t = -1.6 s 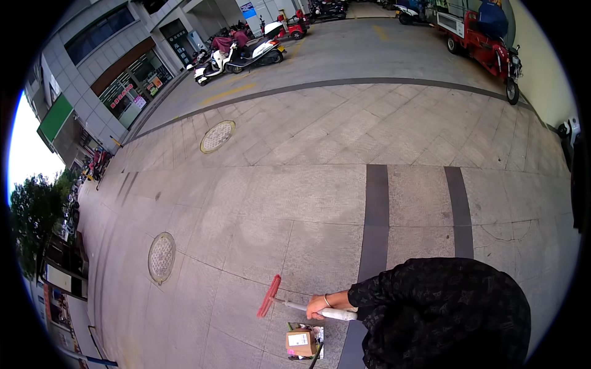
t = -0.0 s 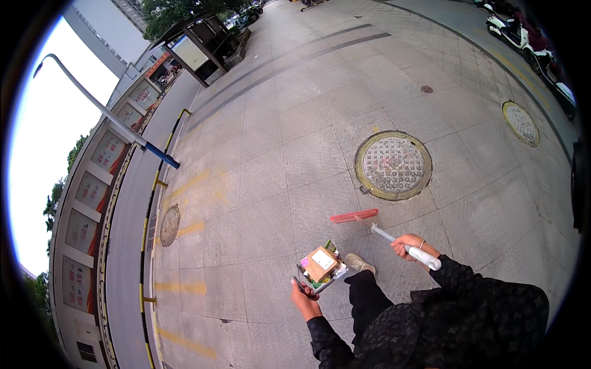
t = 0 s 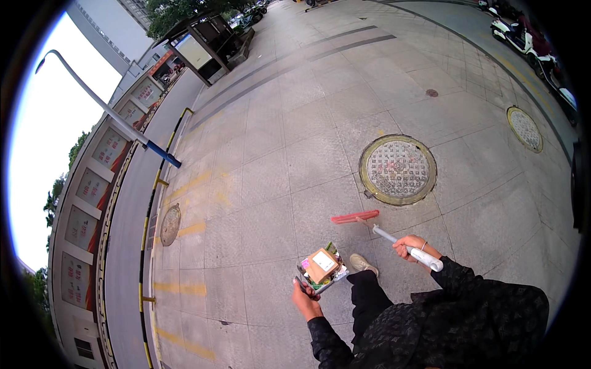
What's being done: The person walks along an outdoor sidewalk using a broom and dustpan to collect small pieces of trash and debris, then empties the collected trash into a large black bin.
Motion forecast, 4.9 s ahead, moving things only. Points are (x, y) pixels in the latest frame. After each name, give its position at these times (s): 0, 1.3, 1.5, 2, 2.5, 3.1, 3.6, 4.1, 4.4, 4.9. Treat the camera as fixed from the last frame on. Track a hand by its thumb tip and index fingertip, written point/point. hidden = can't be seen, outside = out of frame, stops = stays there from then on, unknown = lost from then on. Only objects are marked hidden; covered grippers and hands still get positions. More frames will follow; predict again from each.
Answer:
red broom with gray handle: (382, 233) (292, 87) (290, 79) (281, 69) (267, 57) (276, 48) (275, 38) (283, 32) (289, 29) (292, 21)
long-handled metal dustpan: (319, 275) (257, 106) (253, 96) (251, 78) (250, 64) (251, 55) (258, 46) (267, 38) (273, 33) (283, 24)
small cardboard box with mixed litter: (320, 265) (258, 103) (253, 94) (251, 77) (251, 63) (251, 54) (259, 46) (268, 38) (274, 33) (284, 23)
left hand: (294, 281)/(305, 287) (243, 109)/(247, 111) (241, 99)/(244, 101) (240, 81)/(242, 82) (242, 66)/(244, 67) (246, 56)/(247, 56) (251, 46)/(252, 47) (261, 38)/(261, 39) (267, 33)/(268, 34) (278, 23)/(279, 24)
right hand: (395, 245)/(401, 245) (296, 90)/(298, 89) (291, 81)/(293, 80) (281, 72)/(282, 71) (269, 58)/(270, 57) (276, 49)/(276, 49) (274, 39)/(275, 38) (282, 33)/(282, 33) (288, 30)/(288, 30) (292, 21)/(292, 21)

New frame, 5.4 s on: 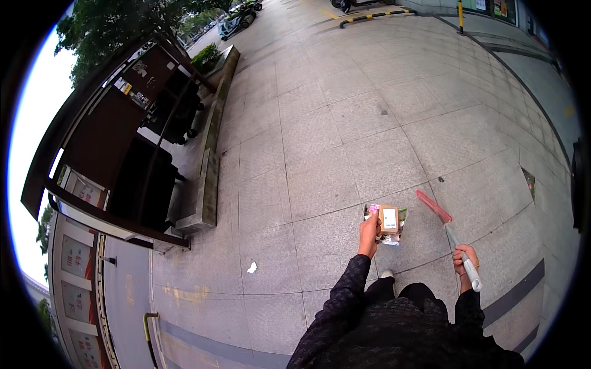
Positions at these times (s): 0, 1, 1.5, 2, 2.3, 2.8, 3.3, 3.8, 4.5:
red broom with gray handle: (451, 236) (423, 72) (406, 39) (399, 30) (396, 36) (390, 36) (379, 37) (352, 42) (291, 86)
long-handled metal dustpan: (385, 228) (387, 72) (382, 44) (381, 40) (380, 39) (375, 41) (366, 50) (344, 63) (296, 113)
small cardboard box with mixed litter: (388, 220) (388, 69) (383, 42) (381, 39) (380, 39) (375, 40) (364, 49) (341, 62) (291, 114)
left hand: (375, 212)/(378, 225) (379, 68)/(383, 74) (373, 43)/(375, 47) (376, 41)/(378, 43) (374, 40)/(377, 42) (373, 41)/(375, 43) (368, 51)/(370, 53) (343, 66)/(348, 69) (294, 122)/(303, 121)
right hand: (457, 247)/(459, 250) (430, 77)/(432, 79) (408, 43)/(410, 44) (399, 34)/(400, 35) (397, 40)/(399, 42) (401, 35)/(403, 36) (392, 31)/(394, 35) (367, 30)/(369, 35) (299, 73)/(302, 75)

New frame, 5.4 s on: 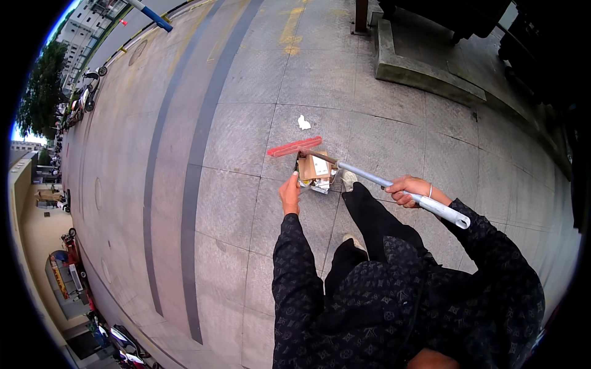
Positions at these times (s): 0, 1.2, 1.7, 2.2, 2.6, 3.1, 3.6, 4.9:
red broom with gray handle: (352, 170) (256, 77) (234, 23) outside outside outside outside outside
long-handled metal dustpan: (315, 176) (248, 100) (232, 35) (225, 1) outside outside outside outside
small cardboard box with mixed litter: (315, 166) (252, 94) (235, 32) outside outside outside outside outside
left hand: (295, 174)/(299, 186) (250, 103)/(248, 109) (219, 36)/(218, 40) outside outside outside outside outside
right hand: (388, 191)/(394, 191) (272, 82)/(270, 90) (235, 35)/(238, 33) outside outside outside outside outside

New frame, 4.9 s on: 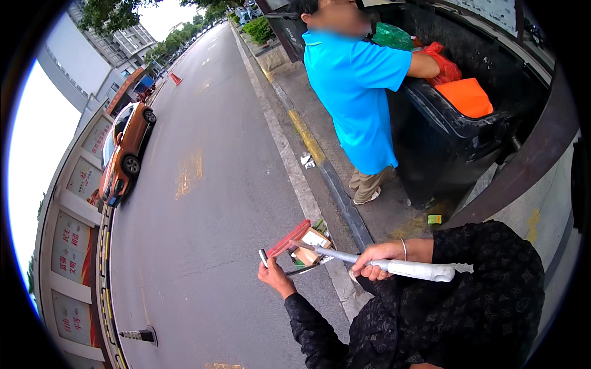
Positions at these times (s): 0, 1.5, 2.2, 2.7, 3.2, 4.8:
red broom with gray handle: (329, 253) (260, 42) (299, 13) (297, 19) (264, 46) (253, 136)
long-handled metal dustpan: (307, 252) (251, 33) (286, 4) (278, 1) (243, 24) (261, 115)
small cardboard box with mixed litter: (309, 246) (253, 31) (290, 6) hidden hidden hidden
crumpled clear plastic: hidden hidden hidden hidden (269, 67) (268, 124)
left hand: (271, 258)/(274, 261) (234, 34)/(235, 36) (274, 29)/(273, 28) (280, 35)/(278, 35) (234, 32)/(235, 39) (258, 115)/(254, 113)
right hand: (354, 269)/(360, 274) (266, 54)/(267, 56) (289, 33)/(291, 32) (281, 39)/(282, 39) (250, 72)/(252, 72) (237, 135)/(235, 135)

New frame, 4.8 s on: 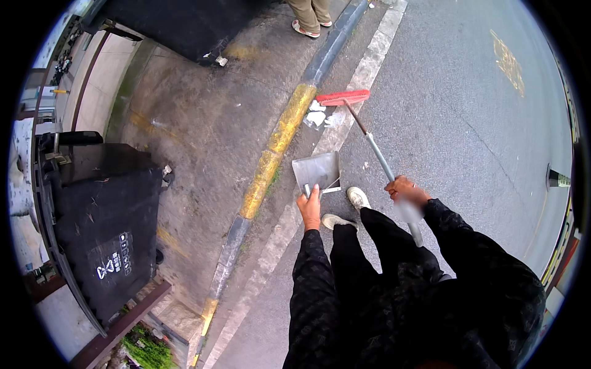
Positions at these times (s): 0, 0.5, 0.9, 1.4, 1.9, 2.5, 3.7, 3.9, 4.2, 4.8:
red broom with gray handle: (374, 146) (399, 182) (379, 207) (359, 189) (313, 275) (297, 296) (108, 248) (111, 238) (106, 251) (188, 277)
long-handled metal dustpan: (317, 173) (316, 180) (313, 193) (292, 247) (290, 281) (248, 316) (69, 313) (68, 322) (89, 364) outside
crumpled white paper: (315, 115) (290, 201) (290, 201) (290, 201) (295, 228) (278, 250) hidden hidden hidden hidden
crumpled clear plastic: (334, 120) (332, 162) (317, 195) (288, 257) (286, 288) hidden hidden hidden hidden hidden
left hand: (318, 184)/(318, 198) (312, 197)/(313, 211) (308, 208)/(309, 217) (289, 292)/(293, 304) (283, 287)/(285, 292) (214, 319)/(225, 323) (124, 288)/(124, 290) (107, 287)/(109, 291) (89, 341)/(95, 337) outside
right hand: (391, 189)/(396, 192) (426, 231)/(433, 231) (417, 238)/(428, 236) (397, 218)/(407, 214) (341, 295)/(348, 293) (354, 303)/(360, 297) (164, 258)/(161, 254) (167, 256)/(168, 254) (160, 258)/(160, 254) (239, 262)/(237, 257)

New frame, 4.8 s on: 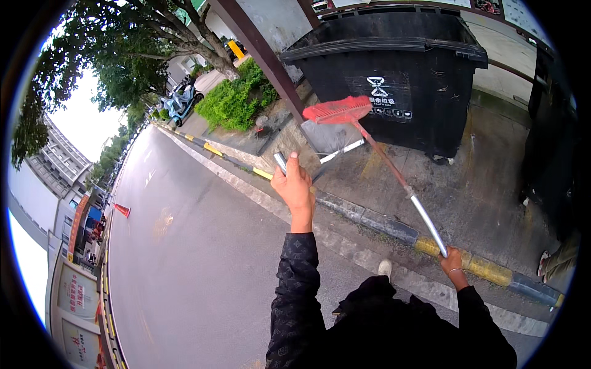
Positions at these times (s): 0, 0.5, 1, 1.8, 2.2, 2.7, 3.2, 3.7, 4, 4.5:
red broom with gray handle: (415, 200) (368, 240) (275, 213) (221, 178) (204, 165) (189, 156) (182, 148) (179, 137) (182, 129) (195, 116)
long-handled metal dustpan: (332, 138) (305, 279) (255, 230) (209, 202) (195, 189) (184, 171) (177, 161) (176, 150) (178, 143) (180, 132)
left hand: (292, 156)/(294, 169) (287, 257)/(287, 264) (229, 243)/(232, 249) (196, 208)/(196, 211) (185, 192)/(185, 194) (173, 178)/(173, 179) (170, 162)/(170, 163) (169, 153)/(170, 154) (168, 147)/(169, 147) (172, 132)/(174, 134)
right hand: (440, 255)/(444, 253) (397, 273)/(402, 270) (276, 220)/(280, 221) (220, 180)/(223, 180) (204, 165)/(204, 167) (190, 157)/(190, 158) (183, 149)/(183, 150) (180, 139)/(180, 139) (182, 130)/(182, 131) (193, 120)/(193, 120)

